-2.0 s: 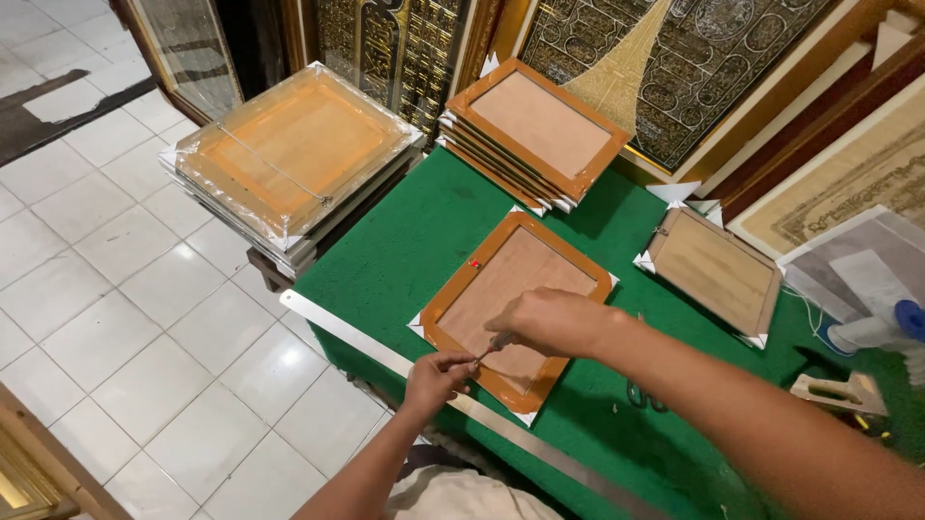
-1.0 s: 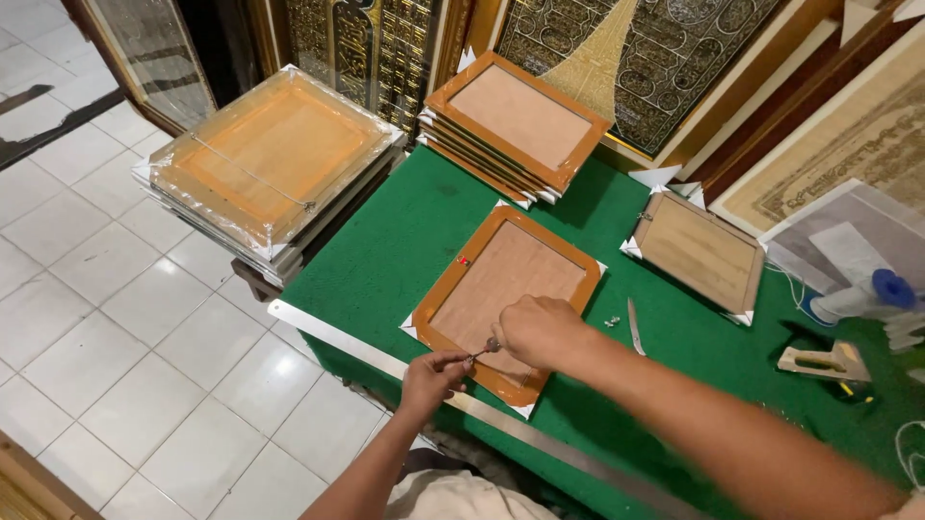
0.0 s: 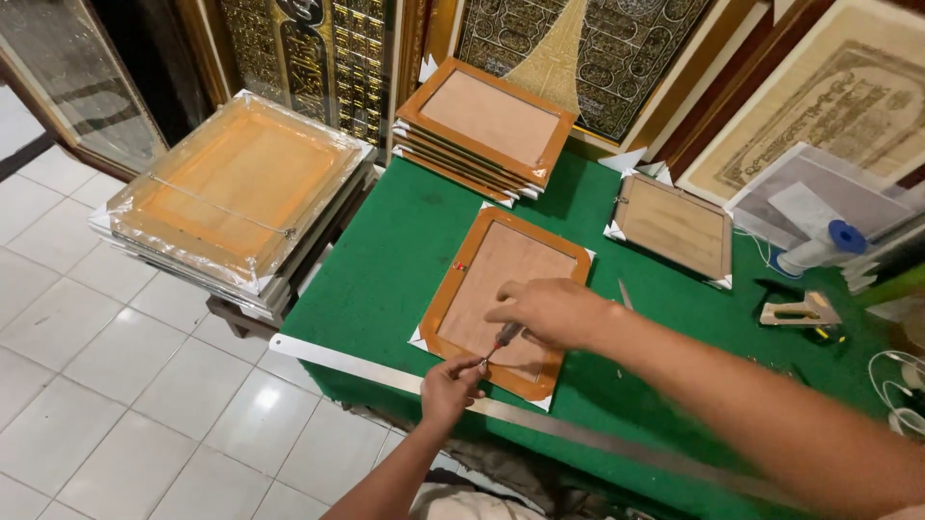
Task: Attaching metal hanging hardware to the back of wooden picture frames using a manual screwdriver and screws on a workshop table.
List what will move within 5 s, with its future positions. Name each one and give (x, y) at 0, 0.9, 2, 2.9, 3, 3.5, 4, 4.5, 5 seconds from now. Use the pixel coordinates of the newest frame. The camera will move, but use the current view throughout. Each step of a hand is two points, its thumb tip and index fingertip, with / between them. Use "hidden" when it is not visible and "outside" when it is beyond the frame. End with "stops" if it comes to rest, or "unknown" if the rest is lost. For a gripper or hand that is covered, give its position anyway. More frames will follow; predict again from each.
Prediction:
red and black screwdriver: (504, 335) (506, 359) (492, 358) (494, 355) stops
right hand: (527, 326)/(490, 321) (526, 346)/(517, 348) (501, 346)/(506, 351) (497, 342)/(510, 354) (499, 332)/(507, 348) (510, 345)/(509, 352) (496, 336)/(499, 320) (496, 342)/(500, 354) (520, 332)/(516, 345)

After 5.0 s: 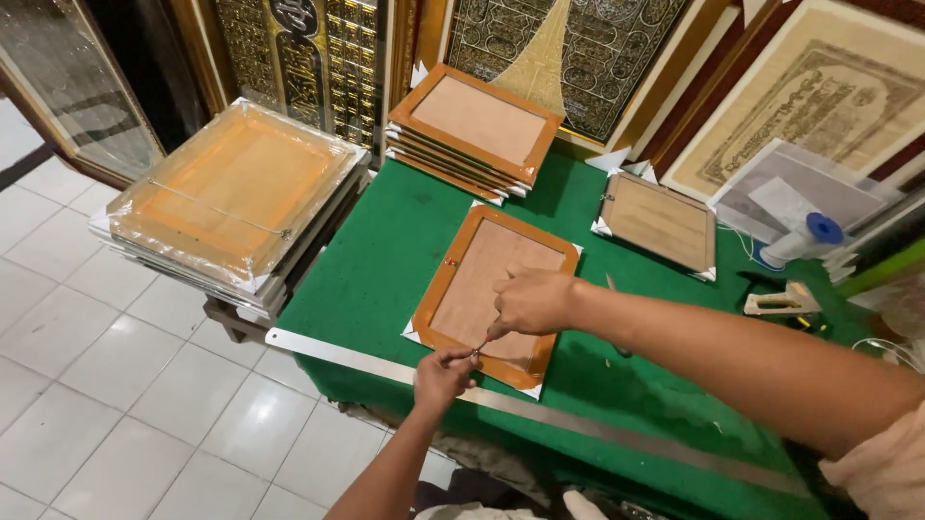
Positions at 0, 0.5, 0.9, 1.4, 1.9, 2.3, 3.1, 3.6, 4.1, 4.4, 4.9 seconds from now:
right hand: (509, 319)/(505, 332) (480, 324)/(489, 337) (498, 331)/(508, 338) (505, 326)/(490, 306) (484, 325)/(485, 336) (507, 321)/(497, 328) (507, 324)/(497, 326) (495, 325)/(497, 333) (498, 342)/(506, 339) (483, 331)/(481, 335) (496, 340)/(488, 354)

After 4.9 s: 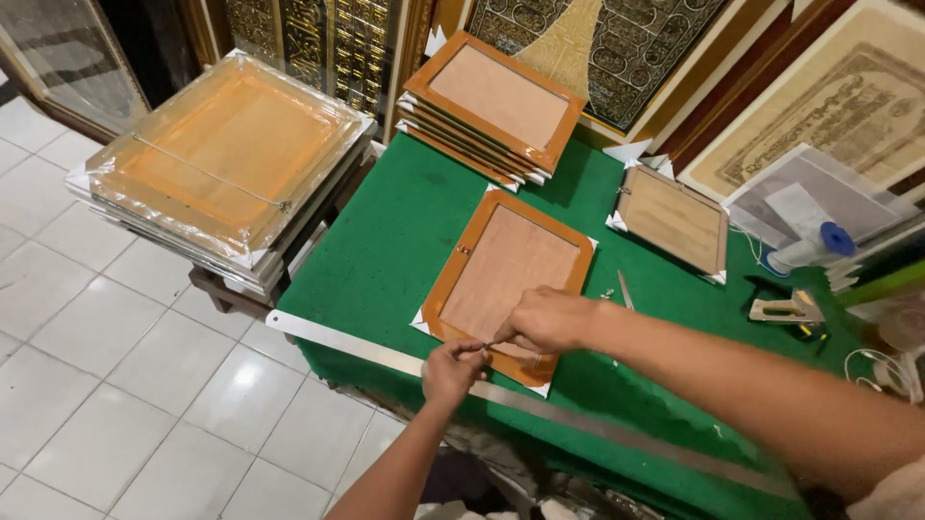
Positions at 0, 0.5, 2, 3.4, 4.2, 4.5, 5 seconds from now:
orange wooden picture frame: (506, 289) (506, 289) (506, 289) (498, 256) (572, 278) (611, 299) (655, 249)
red and black screwdriver: (497, 341) (503, 335) (657, 383) (645, 369) hidden hidden hidden
left hand: (485, 355)/(479, 344) (484, 356)/(479, 346) (612, 407)/(612, 361) (454, 308)/(468, 314) (476, 242)/(480, 260) (540, 261)/(527, 263) (595, 218)/(575, 206)
right hand: (513, 336)/(503, 350) (515, 331)/(506, 328) (663, 405)/(670, 381) (567, 268)/(553, 269) (652, 356)/(676, 359) (686, 385)/(687, 386) (720, 316)/(728, 316)

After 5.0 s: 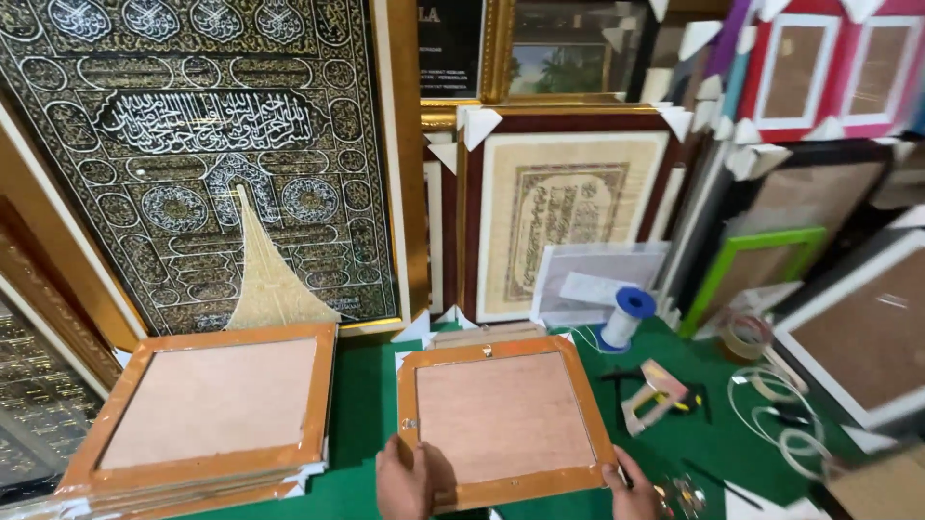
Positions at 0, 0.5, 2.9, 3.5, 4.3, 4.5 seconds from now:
orange wooden picture frame: (503, 422) (500, 374) stops
orange wooden picture frame: (210, 407) (210, 407) (210, 407) (217, 399) (217, 456) outside
left hand: (418, 443)/(394, 434) (429, 392)/(406, 389) outside (88, 449)/(80, 441) outside outside
right hand: (606, 464)/(615, 449) (592, 405)/(594, 392) (407, 516)/(410, 488) (314, 406)/(343, 379) (343, 469)/(372, 431) outside/(402, 495)

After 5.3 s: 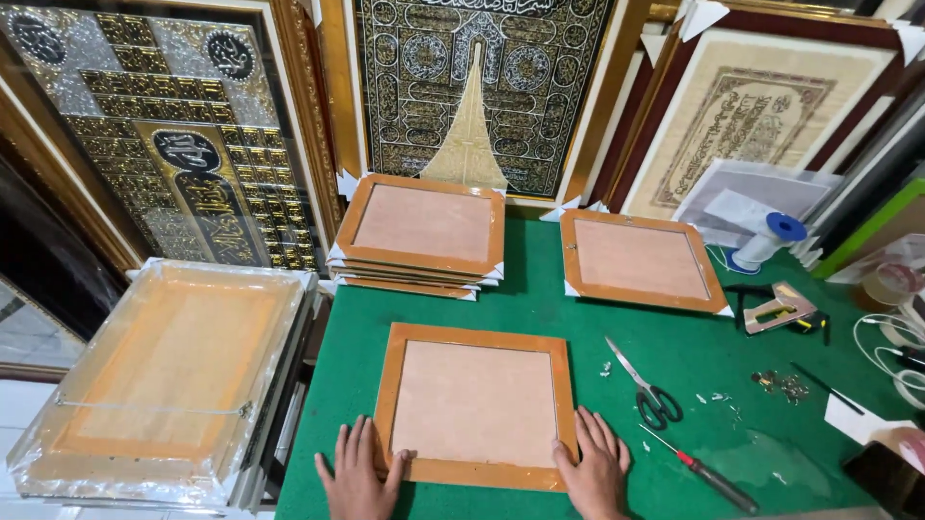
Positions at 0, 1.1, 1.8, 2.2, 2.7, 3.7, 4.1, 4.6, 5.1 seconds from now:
small metal hanger: hidden hidden hidden hidden (778, 376) (753, 414) (703, 417) (613, 422) (540, 464)
left hand: (404, 448)/(369, 419) (495, 464)/(477, 421) (768, 448)/(753, 400) (774, 421)/(763, 393) (755, 388)/(748, 374) (760, 404)/(756, 401) (708, 421)/(700, 394) (611, 423)/(602, 413) (528, 455)/(524, 443)
right hand: (556, 441)/(575, 414) (662, 499)/(681, 466) (828, 470)/(825, 444) (802, 400)/(790, 380) (789, 383)/(778, 374) (743, 421)/(747, 420) (758, 418)/(761, 418) (642, 429)/(635, 422) (543, 464)/(538, 454)

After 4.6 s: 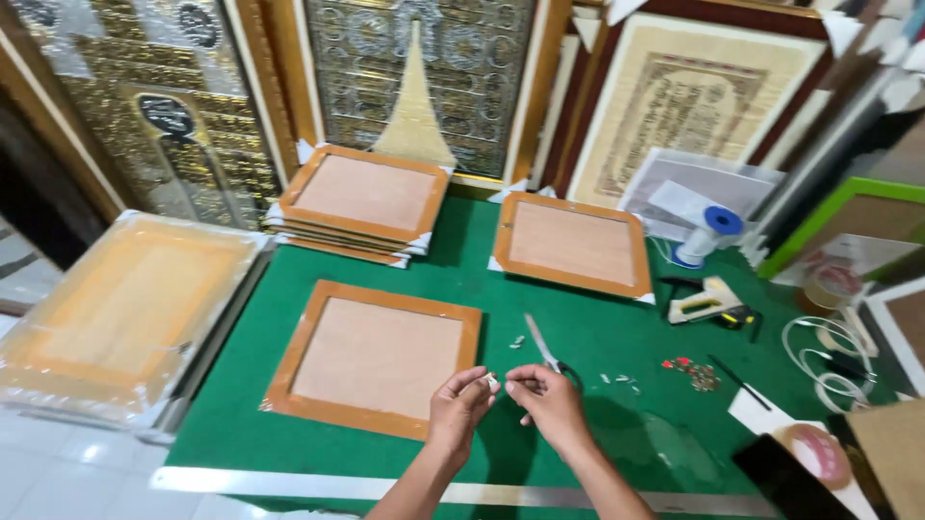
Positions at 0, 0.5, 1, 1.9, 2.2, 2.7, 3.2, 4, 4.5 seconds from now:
red and black screwdriver: (586, 446) (586, 446) (586, 446) (586, 446) (572, 430) (492, 391) (411, 408) (408, 405) (384, 393)
small metal hanger: (490, 380) (401, 404) (417, 402) (463, 405) (478, 412) (390, 424) (352, 419) (354, 420) (353, 412)
left hand: (486, 379)/(484, 371) (393, 396)/(399, 388) (417, 400)/(418, 395) (460, 410)/(465, 407) (479, 412)/(479, 413) (388, 427)/(389, 426) (353, 421)/(353, 421) (355, 419)/(354, 422) (351, 416)/(354, 411)
right hand: (509, 386)/(506, 379) (398, 403)/(396, 393) (422, 391)/(420, 394) (468, 405)/(469, 396) (559, 443)/(568, 420) (490, 407)/(492, 386) (407, 422)/(403, 401) (404, 418)/(400, 397) (393, 398)/(374, 399)

